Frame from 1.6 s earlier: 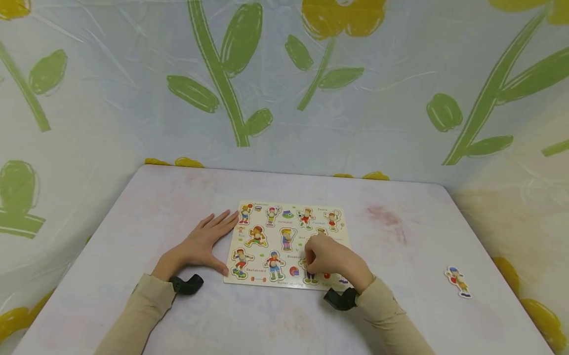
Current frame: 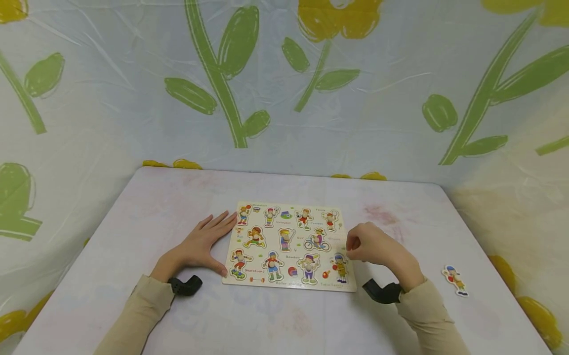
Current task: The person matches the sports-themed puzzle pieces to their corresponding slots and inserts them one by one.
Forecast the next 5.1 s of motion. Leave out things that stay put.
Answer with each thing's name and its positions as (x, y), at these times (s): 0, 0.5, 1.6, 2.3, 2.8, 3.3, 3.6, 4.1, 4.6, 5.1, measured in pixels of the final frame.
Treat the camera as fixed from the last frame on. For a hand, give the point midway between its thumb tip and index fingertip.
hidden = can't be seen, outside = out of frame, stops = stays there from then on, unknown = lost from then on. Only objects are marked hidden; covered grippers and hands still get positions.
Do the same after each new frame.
table tennis player puzzle piece: (455, 280) (455, 280) (455, 280) (453, 279) (453, 278) (453, 278) (452, 276) (452, 272) (443, 266) (421, 259)
right hand: (359, 255) (382, 249) (455, 258) (461, 275) (460, 276) (459, 275) (458, 275) (457, 270) (448, 261) (425, 257)

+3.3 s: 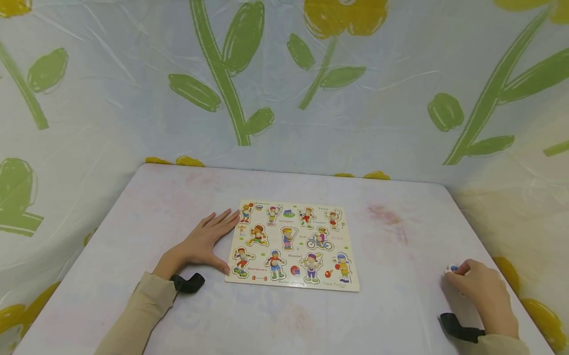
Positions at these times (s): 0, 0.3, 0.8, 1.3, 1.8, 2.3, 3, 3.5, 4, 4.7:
table tennis player puzzle piece: (458, 279) (457, 277) (456, 274) (448, 267) (426, 260) (408, 258) (383, 257) (365, 259) (345, 265) (342, 267)
right hand: (463, 276) (463, 276) (461, 271) (452, 262) (429, 257) (413, 257) (390, 258) (373, 259) (357, 264) (352, 266)

